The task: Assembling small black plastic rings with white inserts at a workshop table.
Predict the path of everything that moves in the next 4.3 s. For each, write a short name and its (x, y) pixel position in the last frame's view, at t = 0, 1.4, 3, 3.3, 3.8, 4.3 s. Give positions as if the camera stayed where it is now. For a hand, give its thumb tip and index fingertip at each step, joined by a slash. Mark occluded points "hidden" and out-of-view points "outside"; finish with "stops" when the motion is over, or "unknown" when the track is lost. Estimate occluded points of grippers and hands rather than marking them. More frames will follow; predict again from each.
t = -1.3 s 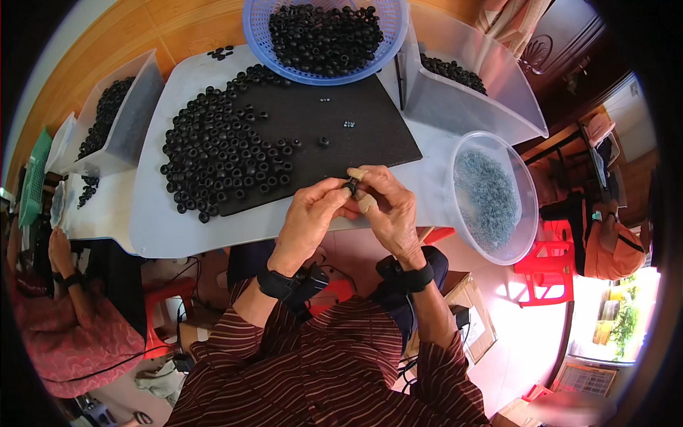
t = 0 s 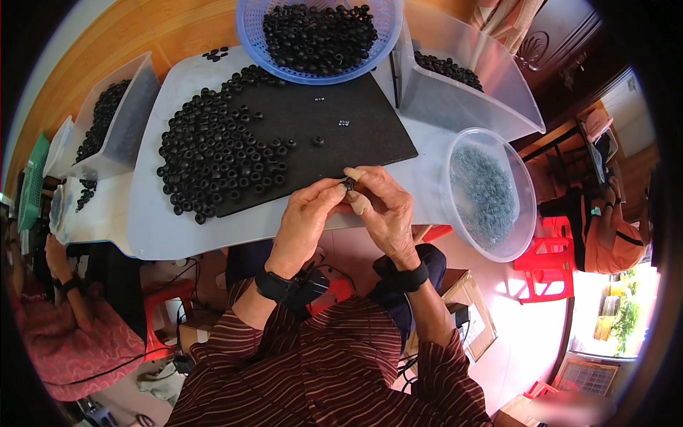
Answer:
small black plastic plug: (351, 181) (355, 187) (359, 181) (361, 167) (307, 147) hidden
right hand: (353, 195)/(349, 174) (355, 198)/(355, 176) (368, 184)/(360, 173) (369, 166)/(361, 156) (314, 143)/(310, 135) (287, 145)/(281, 134)

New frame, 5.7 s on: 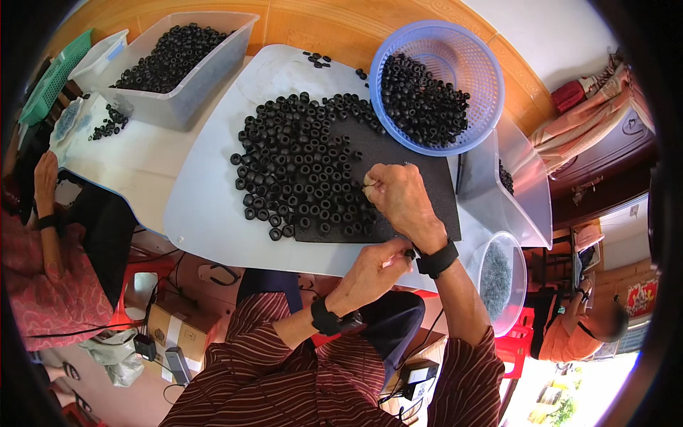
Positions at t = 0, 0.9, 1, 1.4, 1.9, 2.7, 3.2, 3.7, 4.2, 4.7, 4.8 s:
black plastic ring: (409, 254) (402, 251) (404, 251) (396, 241) (390, 214) (371, 197) (368, 193) (340, 178) (366, 196) (406, 244) (405, 241)
small black plastic plug: hidden hidden hidden (392, 190) (393, 210) hidden hidden hidden (412, 238) (412, 247) (411, 246)
left hand: (406, 262)/(413, 253) (403, 259)/(412, 245) (402, 259)/(411, 249) (395, 251)/(399, 239) (389, 222)/(395, 211) (366, 203)/(371, 192) (362, 193)/(371, 187) (339, 184)/(341, 172) (358, 200)/(363, 188) (405, 249)/(409, 243) (404, 248)/(408, 242)
right hand: (374, 187)/(373, 185) (366, 189)/(366, 183) (368, 189)/(370, 183) (396, 195)/(400, 188) (398, 219)/(399, 214) (379, 204)/(385, 196) (380, 205)/(383, 199) (391, 203)/(394, 197) (414, 244)/(413, 233) (414, 254)/(414, 242) (412, 257)/(414, 242)

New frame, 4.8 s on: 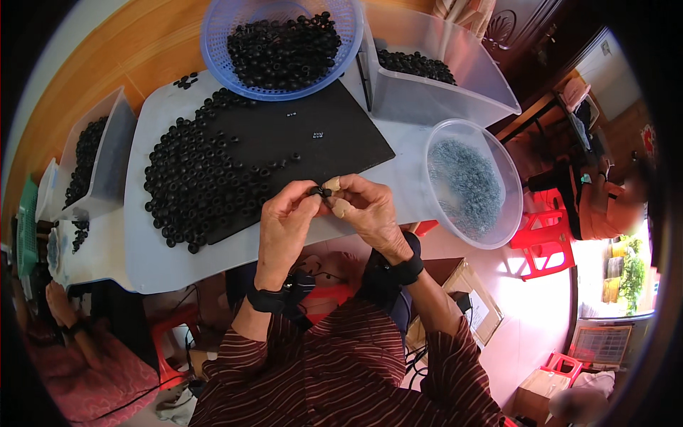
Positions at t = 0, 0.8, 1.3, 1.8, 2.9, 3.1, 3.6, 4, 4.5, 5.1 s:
black plastic ring: (316, 191) (330, 195) (330, 195) (332, 194) (335, 192) (334, 193) (339, 193) (337, 191) (333, 194) (332, 202)
small black plastic plug: (327, 192) (345, 188) (338, 189) (339, 190) (339, 190) (337, 190) (340, 192) (338, 192) (335, 192) (334, 201)
left hand: (317, 198)/(322, 190) (331, 202)/(339, 194) (330, 201)/(337, 191) (330, 200)/(338, 193) (331, 197)/(341, 191) (328, 196)/(341, 190) (327, 196)/(340, 191) (325, 193)/(338, 190) (327, 195)/(340, 189) (323, 198)/(334, 197)
right hand: (335, 202)/(328, 186) (349, 185)/(342, 180) (348, 191)/(338, 179) (349, 190)/(342, 182) (346, 196)/(336, 178) (341, 207)/(334, 179) (342, 205)/(339, 181) (339, 204)/(337, 178) (345, 197)/(337, 182) (340, 209)/(336, 197)

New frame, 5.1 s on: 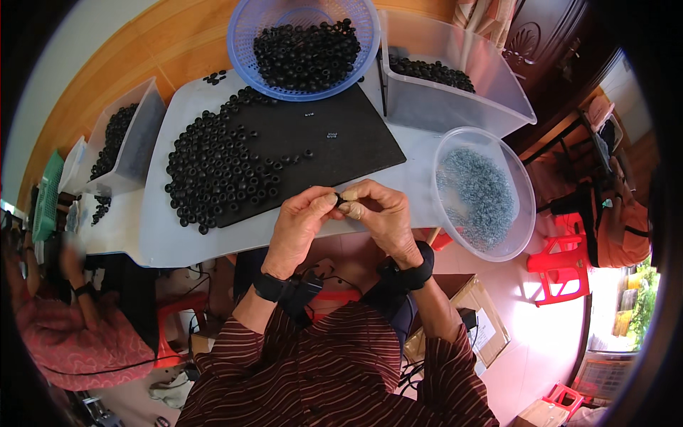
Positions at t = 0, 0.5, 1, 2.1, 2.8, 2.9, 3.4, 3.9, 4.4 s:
black plastic ring: (338, 200) (342, 197) (349, 188) (354, 183) (356, 181) (367, 176) (350, 189) (350, 188) (355, 184)
small black plastic plug: (340, 199) (345, 193) (349, 187) (354, 181) (365, 176) (367, 175) (351, 187) (351, 187) (356, 183)
left hand: (329, 194)/(341, 196) (335, 187)/(347, 197) (335, 198)/(335, 204) (376, 186)/(364, 174) (364, 177)/(362, 168) (351, 178)/(356, 174) (337, 177)/(348, 191) (338, 184)/(351, 193) (338, 185)/(352, 197)
right hand: (346, 207)/(343, 195) (340, 207)/(335, 180) (347, 201)/(341, 184) (359, 195)/(351, 181) (360, 190)/(353, 177) (362, 188)/(360, 170) (342, 200)/(345, 177) (344, 201)/(346, 175) (352, 193)/(350, 179)

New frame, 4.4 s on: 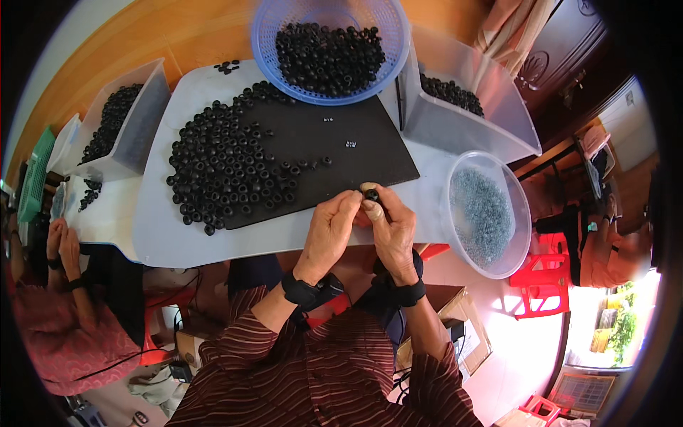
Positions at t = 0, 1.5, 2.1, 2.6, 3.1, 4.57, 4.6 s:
black plastic ring: (370, 195) (339, 132) hidden hidden hidden hidden hidden
left hand: (356, 195)/(367, 207) (352, 220)/(354, 220) (356, 227)/(358, 224) stops
right hand: (366, 204)/(366, 190) (346, 138)/(336, 124) (346, 79)/(334, 63) (348, 85)/(332, 70) (339, 86)/(326, 76) (316, 100)/(309, 92) (314, 101)/(306, 93)

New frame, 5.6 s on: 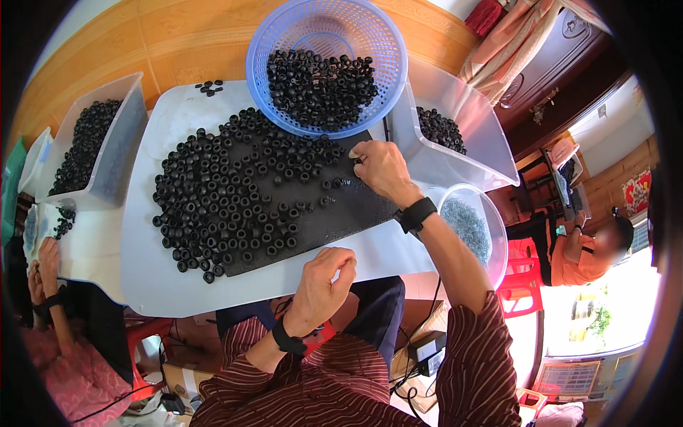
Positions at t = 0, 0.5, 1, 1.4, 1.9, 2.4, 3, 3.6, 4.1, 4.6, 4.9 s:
black plastic ring: (356, 160) (346, 237) (353, 252) (351, 256) (351, 255) (349, 253) (345, 246) (346, 261) (340, 255) (337, 255) (339, 247)
small black plastic plug: hidden hidden hidden hidden hidden hidden hidden hidden hidden (319, 214) (346, 232)
small silvery spring insert: (345, 183) (345, 183) (345, 183) (343, 186) (340, 190) (337, 194) (348, 240) hidden hidden hidden hidden
left hand: (352, 266)/(351, 262) (339, 235)/(340, 229) (351, 258)/(359, 248) (351, 265)/(356, 257) (351, 263)/(356, 255) (348, 261)/(353, 251) (345, 252)/(352, 242) (347, 269)/(351, 258) (341, 263)/(343, 252) (337, 263)/(341, 254) (340, 253)/(346, 242)
right hand: (362, 167)/(359, 155) (350, 244)/(349, 228) (361, 242)/(357, 236) (353, 183)/(344, 171) (364, 191)/(360, 180) (343, 198)/(336, 185) (355, 244)/(348, 233) (347, 222)/(343, 213) (326, 208)/(319, 201) (325, 218)/(320, 208) (353, 237)/(349, 228)

